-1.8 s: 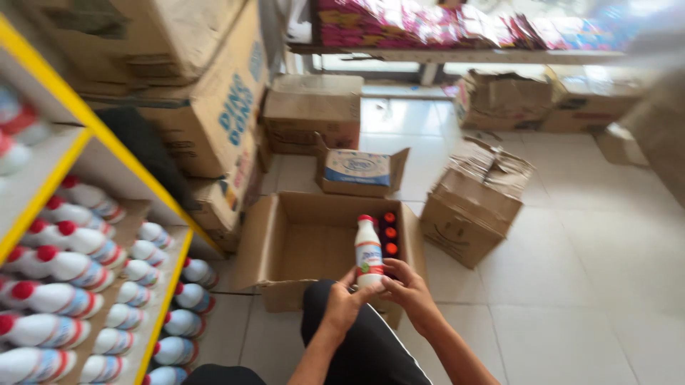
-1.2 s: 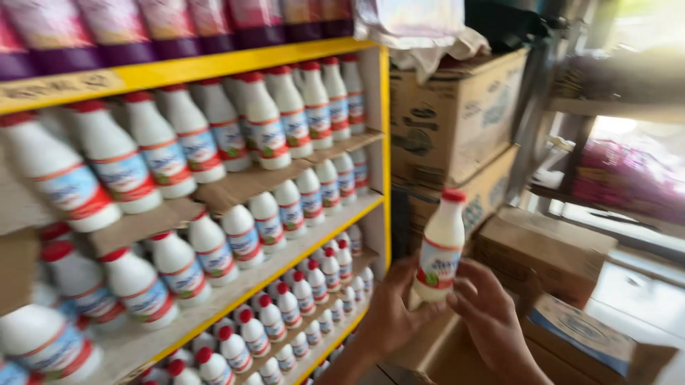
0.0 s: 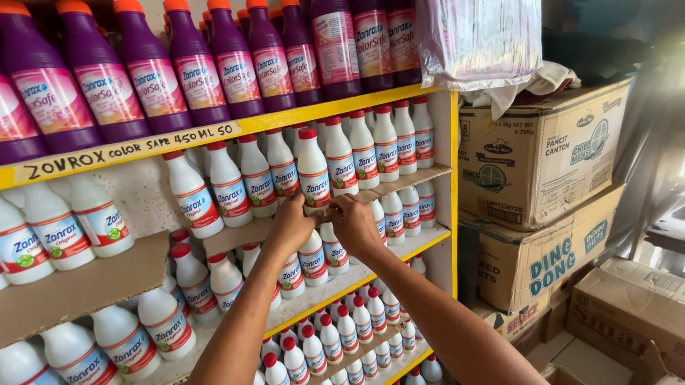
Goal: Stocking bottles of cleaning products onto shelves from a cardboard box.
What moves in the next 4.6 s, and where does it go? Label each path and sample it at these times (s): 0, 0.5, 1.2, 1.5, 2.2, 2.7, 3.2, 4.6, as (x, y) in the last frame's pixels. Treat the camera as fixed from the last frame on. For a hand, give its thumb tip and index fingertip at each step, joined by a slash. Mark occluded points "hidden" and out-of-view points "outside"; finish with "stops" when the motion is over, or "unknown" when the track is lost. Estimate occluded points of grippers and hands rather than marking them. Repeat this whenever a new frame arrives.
white Zonrox bottle with red cap: (312, 171) (311, 167) (341, 198) stops
left hand: (323, 214)/(310, 198) (313, 203)/(304, 201) (315, 207)/(303, 208) (401, 284)/(398, 268) outside outside outside outside
right hand: (333, 211)/(332, 204) (332, 215)/(328, 204) (358, 246)/(348, 233) (469, 335)/(462, 326) outside outside outside outside/(570, 377)

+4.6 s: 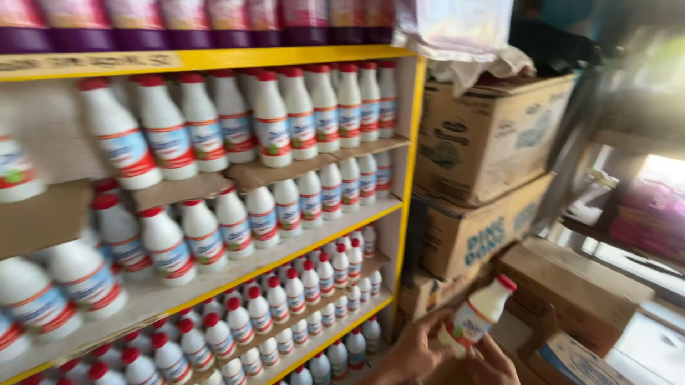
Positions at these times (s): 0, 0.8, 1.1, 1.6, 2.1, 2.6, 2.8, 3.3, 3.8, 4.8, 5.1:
white Zonrox bottle with red cap: (477, 314) (248, 143) (249, 145) (237, 139) (240, 140) (241, 141) (240, 142) (268, 154) stops
left hand: (454, 352)/(454, 314) (260, 195)/(238, 161) (257, 193)/(233, 160) (252, 186)/(221, 158) (251, 183)/(222, 154) (253, 181)/(225, 156) (253, 183)/(222, 156) (322, 238)/(318, 220) (434, 338)/(428, 321) outside outside
right hand: (462, 337)/(461, 311) (271, 182)/(272, 160) (268, 181)/(268, 159) (264, 190)/(257, 172) (265, 197)/(251, 184) (267, 198)/(256, 195) (268, 199)/(259, 193) (321, 236)/(317, 215) (458, 332)/(454, 322) outside outside

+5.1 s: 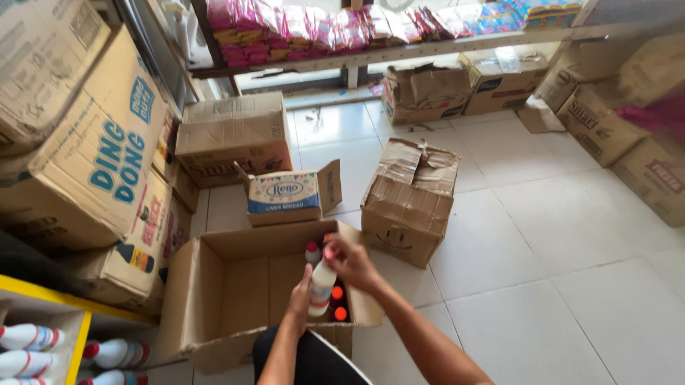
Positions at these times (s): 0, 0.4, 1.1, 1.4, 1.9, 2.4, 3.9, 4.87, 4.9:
white Zonrox bottle with red cap: (322, 282) (334, 269) (337, 267) (264, 251) hidden hidden hidden hidden hidden
left hand: (308, 269)/(324, 276) (324, 269)/(341, 272) (347, 303)/(339, 271) (268, 297)/(245, 249) unknown
right hand: (325, 261)/(325, 243) (348, 270)/(341, 265) (349, 292)/(344, 274) (288, 264)/(276, 240) outside unknown

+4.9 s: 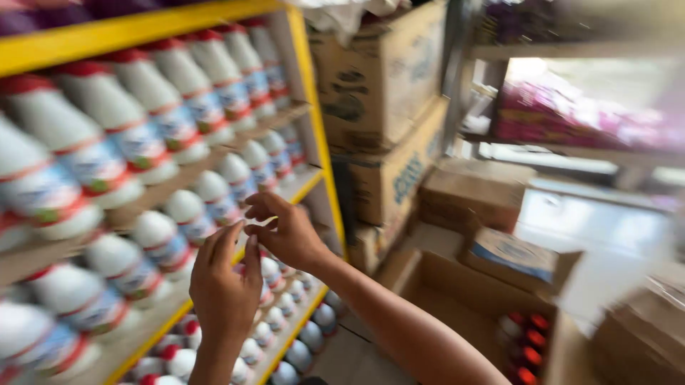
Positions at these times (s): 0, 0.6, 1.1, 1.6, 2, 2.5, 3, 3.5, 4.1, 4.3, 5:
white Zonrox bottle with red cap: (511, 329) (511, 329) (501, 314) (498, 328) (502, 319) (509, 336) (413, 226) (170, 193) (30, 202) (17, 193) outside
left hand: (254, 240)/(240, 222) (428, 281)/(418, 272) (481, 332)/(471, 317) (485, 345)/(478, 316) (499, 331)/(496, 336) (498, 343)/(503, 340) (410, 259)/(396, 227) (187, 241)/(131, 205) (97, 249)/(25, 227) (86, 242)/(16, 222) (69, 239)/(1, 223)
right hand: (251, 229)/(249, 201) (425, 280)/(426, 268) (489, 318)/(495, 303) (497, 319)/(500, 310) (506, 333)/(496, 327) (509, 355)/(501, 343) (422, 268)/(412, 244) (209, 219)/(199, 202) (105, 233)/(111, 221) (113, 239)/(93, 221) (101, 265)/(74, 247)

